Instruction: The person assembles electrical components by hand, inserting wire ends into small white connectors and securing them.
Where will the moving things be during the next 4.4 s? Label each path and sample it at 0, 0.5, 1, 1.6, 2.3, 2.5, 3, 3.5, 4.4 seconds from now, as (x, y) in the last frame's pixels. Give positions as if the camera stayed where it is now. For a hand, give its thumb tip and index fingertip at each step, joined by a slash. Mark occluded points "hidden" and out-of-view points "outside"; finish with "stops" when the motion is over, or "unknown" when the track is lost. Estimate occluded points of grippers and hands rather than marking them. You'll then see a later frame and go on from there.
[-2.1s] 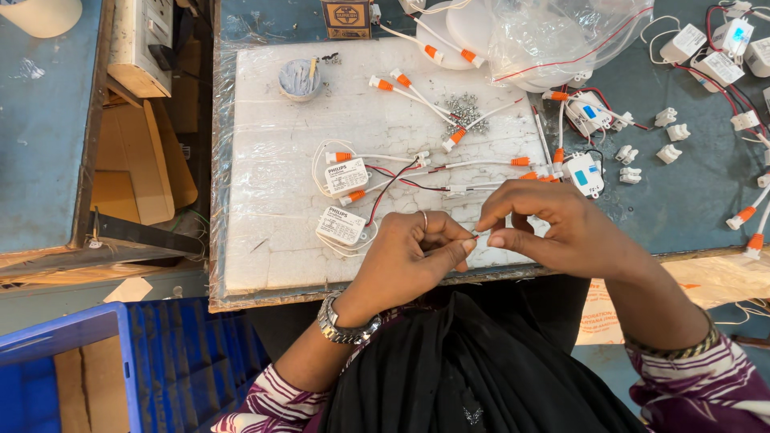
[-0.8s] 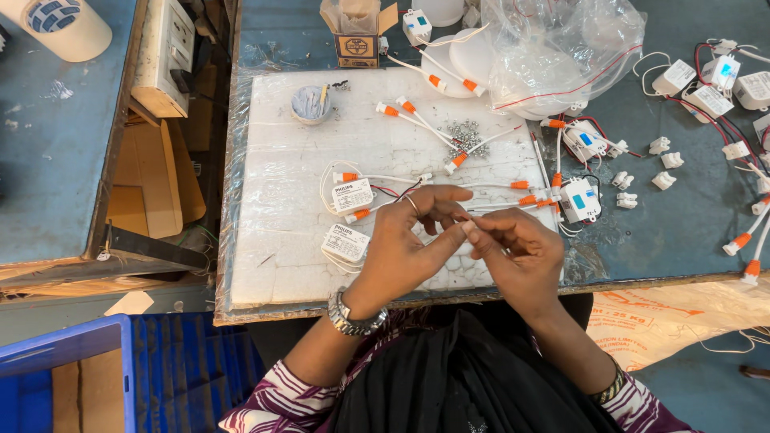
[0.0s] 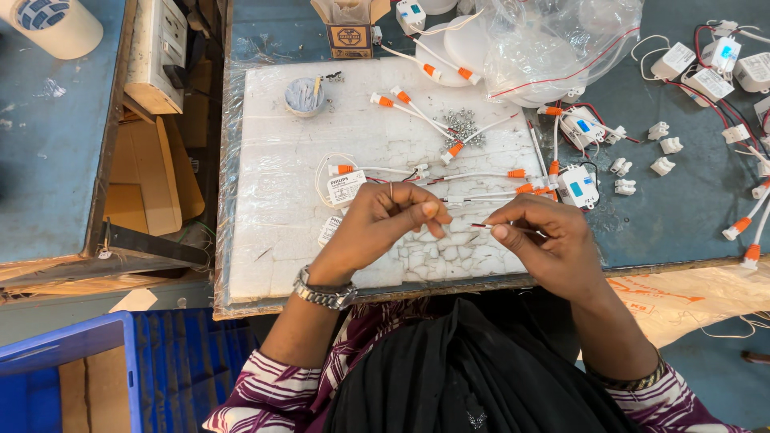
white Philips LED driver with wires: (331, 231) (331, 231) (331, 231) (345, 220) (341, 228) stops
small white wire connector: (421, 171) (421, 171) (421, 171) (450, 199) (445, 228) (444, 231) (445, 229) (443, 228) (435, 222)
white cable with orange plug: (487, 225) (484, 216) (510, 198) (506, 207) (508, 238) (485, 234) (479, 234) (478, 232) (499, 240)
left hand: (438, 214)/(448, 216) (469, 220)/(469, 217) (404, 181)/(395, 169) (456, 215)/(449, 196) (452, 249)/(453, 223) (454, 251)/(454, 228) (460, 248)/(456, 232) (457, 247)/(456, 232) (443, 232)/(441, 216)
right hand: (493, 231)/(491, 227) (489, 222)/(489, 221) (517, 208)/(517, 204) (510, 212)/(512, 206) (486, 233)/(490, 224) (485, 235)/(489, 226) (484, 234)/(489, 228) (479, 234)/(483, 225) (473, 230)/(471, 220)

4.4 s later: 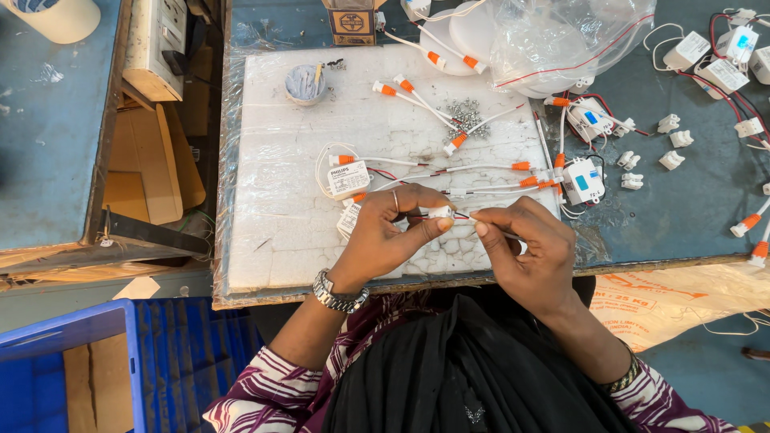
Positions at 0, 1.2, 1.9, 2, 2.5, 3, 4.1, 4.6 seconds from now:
white Philips LED driver with wires: (349, 219) (343, 219) (326, 222) (327, 220) (339, 221) stops
small white wire connector: (440, 214) (450, 204) (456, 208) (455, 208) (459, 212) (450, 223) stops
white cable with orange plug: (505, 233) (477, 204) (496, 208) (495, 209) (503, 221) (494, 227) stops
left hand: (448, 224)/(447, 208) (443, 228)/(440, 198) (428, 207)/(425, 202) (430, 210)/(428, 203) (464, 221)/(457, 208) (464, 233)/(454, 220) (457, 236)/(451, 215) (454, 237)/(449, 214)
right hand: (479, 222)/(477, 212) (481, 206)/(481, 200) (486, 210)/(485, 208) (483, 212)/(481, 207) (478, 215)/(480, 214) (466, 225)/(472, 223) stops

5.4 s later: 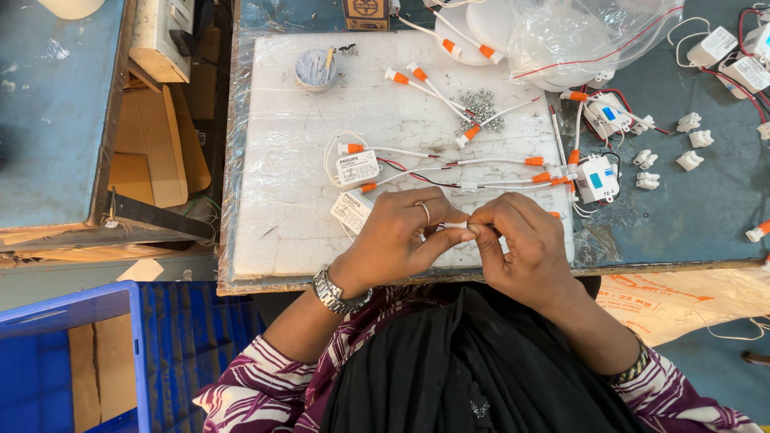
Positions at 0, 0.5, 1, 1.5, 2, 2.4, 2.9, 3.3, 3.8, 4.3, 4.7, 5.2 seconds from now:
white Philips LED driver with wires: (350, 212) (340, 211) (338, 213) (342, 216) (350, 212) (350, 211) (348, 211) (346, 210) (341, 212) (348, 216) (350, 218) (592, 173)
small white wire connector: (455, 225) (459, 218) (459, 218) (458, 214) (449, 221) (445, 228) (441, 227) (443, 228) (459, 221) (471, 224) (474, 222) hidden
white cable with orange plug: (517, 219) (505, 220) (507, 222) (510, 220) (522, 216) (523, 219) (517, 213) (510, 212) (512, 221) (510, 224) (511, 223) (679, 163)
left hand: (470, 238)/(457, 224) (444, 238)/(442, 213) (439, 220)/(435, 218) (453, 227)/(450, 203) (451, 231)/(455, 209) (448, 241)/(450, 215) (451, 240)/(448, 219) (454, 239)/(447, 222) (441, 232)/(439, 218) (449, 228)/(443, 226) (450, 228)/(446, 214) (425, 226)/(382, 159)
right hand: (475, 223)/(481, 224) (474, 220)/(477, 213) (480, 222)/(483, 223) (480, 221)/(481, 215) (476, 226)/(484, 221) (471, 233)/(477, 226) (463, 233)/(468, 225) (464, 236)/(468, 227) (483, 226)/(481, 212) (470, 240)/(468, 209) (475, 232)/(476, 214) outside/(752, 116)

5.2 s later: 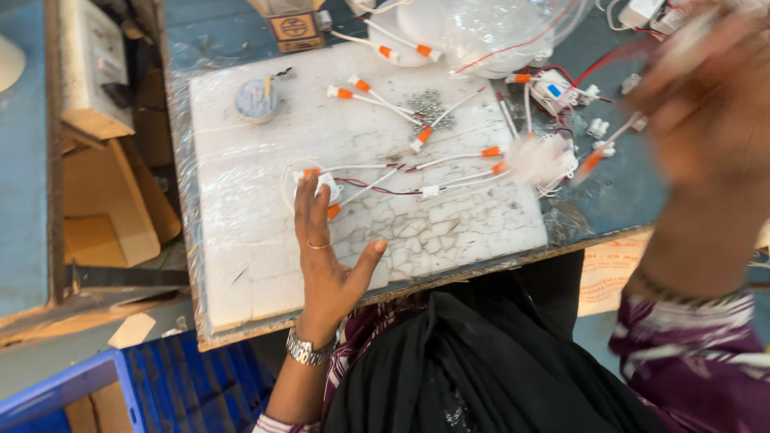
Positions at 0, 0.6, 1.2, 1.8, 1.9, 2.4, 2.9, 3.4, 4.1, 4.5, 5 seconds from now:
white Philips LED driver with connector and cable: (318, 188) (318, 188) (318, 188) (318, 188) (318, 188) (315, 187) (313, 187) (474, 120) hidden hidden hidden
white LED driver with blue sticker: (551, 156) (551, 156) (551, 156) (551, 156) (551, 156) (551, 156) (551, 156) (551, 156) (551, 156) (556, 153) (452, 167)
white cable with orange plug: (365, 189) (365, 189) (365, 189) (365, 189) (365, 189) (365, 189) (365, 189) (339, 171) (359, 178) (380, 171) (337, 191)
white cable with orange plug: hidden hidden hidden (435, 221) (423, 202) (380, 117) (351, 122) stops
left hand: (385, 239)/(323, 184) (387, 234)/(356, 186) (399, 224)/(389, 195) (418, 232)/(418, 220) (407, 212)/(409, 203) (370, 127)/(374, 95) (325, 205)/(314, 162) (340, 201)/(336, 200) (345, 200)/(341, 200) (379, 203)/(371, 179) (436, 197)/(439, 146)
right hand: (687, 73)/(672, 83) (620, 79)/(629, 73) (574, 86)/(581, 75) (451, 217)/(445, 218) (451, 197)/(444, 201) (432, 170)/(430, 160) (416, 218)/(410, 195) (531, 75)/(527, 41) (699, 8)/outside (546, 167)/(563, 129) (443, 195)/(493, 135)

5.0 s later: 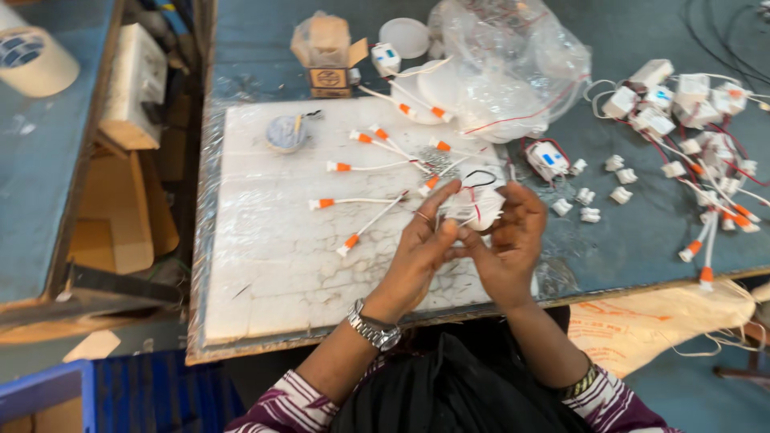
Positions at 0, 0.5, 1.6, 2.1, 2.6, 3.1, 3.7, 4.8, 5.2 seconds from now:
white LED driver with blue sticker: (474, 207) (415, 245) (427, 251) (398, 246) (363, 257) (430, 275) (453, 288) (440, 311) (434, 318)
left hand: (459, 230)/(463, 189) (433, 259)/(415, 202) (447, 264)/(437, 225) (388, 263)/(422, 247) (381, 265)/(385, 245) (419, 260)/(445, 257) (447, 284)/(465, 270) (429, 301)/(454, 301) (418, 301)/(446, 314)
right hand: (461, 232)/(511, 185) (454, 268)/(451, 212) (458, 246)/(453, 229) (474, 268)/(476, 290) (613, 227)/(633, 249) (457, 256)/(450, 244) (488, 243)/(486, 240) (503, 203)/(501, 201) (509, 203)/(509, 203)

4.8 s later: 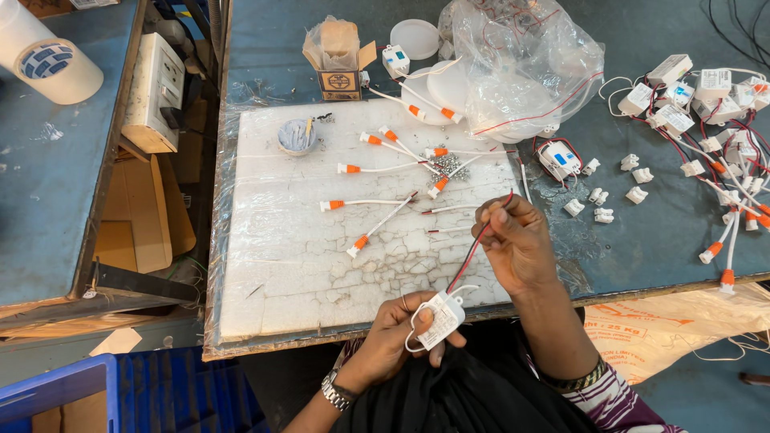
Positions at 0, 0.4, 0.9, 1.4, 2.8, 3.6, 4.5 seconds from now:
white LED driver with blue sticker: (437, 320) (430, 326) (396, 306) (389, 260) (402, 264) hidden hidden
left hand: (426, 309)/(452, 310) (416, 309)/(444, 323) (396, 304)/(406, 288) (409, 254)/(397, 213) (437, 261)/(418, 218) (457, 218)/(455, 217) (451, 220)/(452, 224)
right hand: (499, 212)/(498, 210) (505, 212)/(505, 212) (487, 210)/(491, 213) (462, 212)/(469, 213) (472, 197)/(485, 205) (482, 198)/(478, 206) (468, 216)/(467, 203)

